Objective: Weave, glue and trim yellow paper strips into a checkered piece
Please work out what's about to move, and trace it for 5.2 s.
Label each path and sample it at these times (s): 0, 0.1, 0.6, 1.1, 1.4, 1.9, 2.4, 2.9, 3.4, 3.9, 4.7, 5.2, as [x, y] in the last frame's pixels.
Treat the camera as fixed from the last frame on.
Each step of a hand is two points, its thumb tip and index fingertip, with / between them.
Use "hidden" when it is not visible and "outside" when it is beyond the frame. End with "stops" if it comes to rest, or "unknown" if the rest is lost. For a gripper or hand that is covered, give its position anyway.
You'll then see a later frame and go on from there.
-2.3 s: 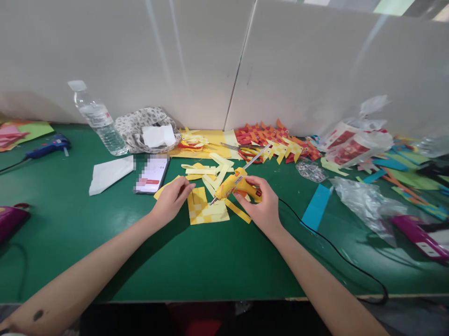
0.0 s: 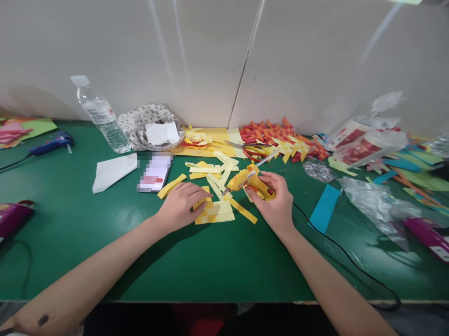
yellow hot glue gun: [245, 178] [245, 179] [245, 178] [254, 171] [255, 171] [250, 173] [249, 173] [247, 174] [238, 177] [257, 169] [253, 172] [254, 172]
left hand: [205, 202]/[213, 198] [212, 213]/[215, 210] [215, 218]/[214, 217] [207, 208]/[210, 210] [209, 207]/[213, 205] [206, 215]/[206, 188] [207, 215]/[213, 194] [208, 215]/[216, 205] [217, 202]/[219, 195] [191, 176]/[183, 180] [212, 207]/[211, 182] [214, 215]/[218, 200]
right hand: [248, 188]/[261, 174] [247, 189]/[261, 174] [249, 188]/[263, 173] [256, 182]/[269, 171] [256, 182]/[271, 171] [252, 184]/[267, 171] [252, 183]/[264, 173] [252, 185]/[264, 176] [240, 189]/[252, 183] [256, 181]/[269, 177] [253, 183]/[268, 177] [252, 185]/[270, 173]

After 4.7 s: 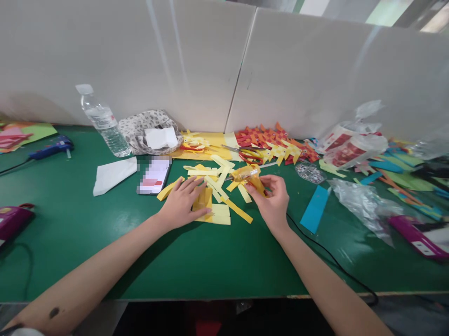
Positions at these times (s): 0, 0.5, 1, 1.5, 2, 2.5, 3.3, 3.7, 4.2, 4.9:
yellow hot glue gun: [248, 174] [248, 174] [238, 167] [226, 162] [235, 170] [237, 171] [245, 172] [264, 161] [246, 175] [246, 177]
woven yellow checkered paper piece: [210, 210] [214, 210] [221, 221] [221, 221] [221, 221] [221, 221] [221, 221] [213, 214] [206, 205] [208, 206]
left hand: [209, 207]/[208, 184] [212, 215]/[215, 201] [225, 196]/[229, 188] [232, 176]/[232, 177] [236, 184]/[238, 180] [240, 185]/[243, 183] [248, 187]/[242, 191] [217, 214]/[218, 193] [208, 212]/[203, 187] [204, 207]/[209, 195]
right hand: [248, 185]/[261, 179] [247, 186]/[264, 175] [237, 182]/[256, 167] [250, 182]/[250, 174] [269, 175]/[262, 179] [274, 175]/[265, 183] [246, 186]/[240, 182] [269, 169]/[257, 174] [235, 188]/[246, 187] [240, 190]/[250, 190]

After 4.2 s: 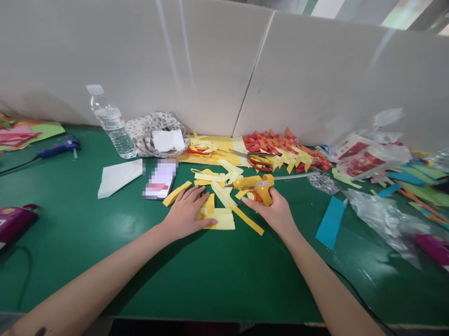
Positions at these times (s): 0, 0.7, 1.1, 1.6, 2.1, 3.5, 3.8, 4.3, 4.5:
yellow hot glue gun: [257, 184] [257, 186] [251, 189] [239, 197] stops
left hand: [216, 221]/[210, 194] [212, 216]/[217, 204] [208, 219]/[213, 218] [208, 221]/[213, 223] stops
right hand: [245, 198]/[256, 196] [250, 199]/[260, 200] [248, 202]/[256, 199] [243, 207]/[246, 204] [243, 208]/[247, 204] [239, 205]/[247, 204] [238, 206]/[246, 203] [241, 207]/[247, 205] [242, 206]/[248, 203]

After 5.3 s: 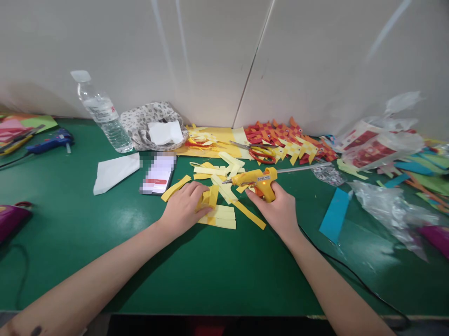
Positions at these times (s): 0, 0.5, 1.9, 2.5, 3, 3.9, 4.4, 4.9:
yellow hot glue gun: [257, 177] [258, 177] [258, 178] [254, 179] [254, 180] [240, 193] stops
woven yellow checkered paper piece: [214, 212] [214, 213] [215, 213] [227, 217] stops
left hand: [211, 206]/[208, 193] [211, 206]/[209, 204] [203, 204]/[206, 192] [221, 227]/[212, 192] [214, 218]/[214, 196] [209, 214]/[212, 215] [212, 220]/[211, 218] [211, 219]/[209, 219]
right hand: [248, 191]/[261, 194] [248, 190]/[259, 193] [248, 190]/[259, 193] [245, 192]/[257, 193] [245, 193]/[257, 195] [246, 203]/[252, 205] [246, 202]/[251, 204] [249, 202]/[248, 198]

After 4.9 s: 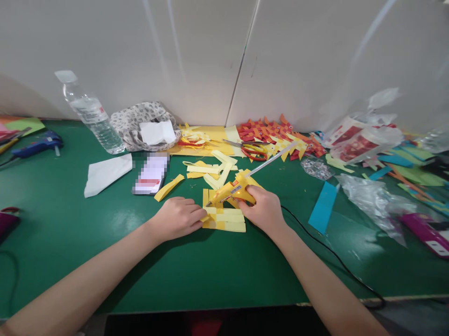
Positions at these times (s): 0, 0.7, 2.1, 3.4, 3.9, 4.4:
yellow hot glue gun: [231, 191] [230, 191] [252, 176] [257, 185] stops
woven yellow checkered paper piece: [222, 216] [222, 215] [221, 213] [213, 208] stops
right hand: [241, 198]/[240, 194] [240, 198]/[239, 192] [251, 186]/[260, 187] [217, 220]/[208, 217] stops

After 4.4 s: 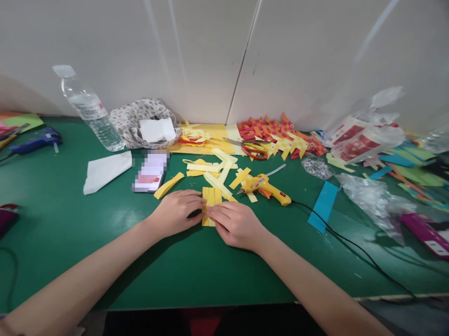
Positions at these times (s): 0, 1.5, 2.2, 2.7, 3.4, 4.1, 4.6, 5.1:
woven yellow checkered paper piece: [213, 205] [220, 211] [213, 211] [216, 211] [218, 213] [211, 208] stops
left hand: [204, 212]/[205, 209] [206, 215]/[206, 208] [205, 215]/[205, 209] [204, 215]/[206, 210] [206, 216]/[207, 209] [206, 211]/[199, 200] [206, 212]/[198, 203] [209, 208]/[204, 197]
right hand: [217, 220]/[207, 216] [232, 195]/[227, 190] [219, 203]/[210, 206] [216, 213]/[224, 215] [250, 185]/[252, 182] [213, 223]/[213, 218] stops

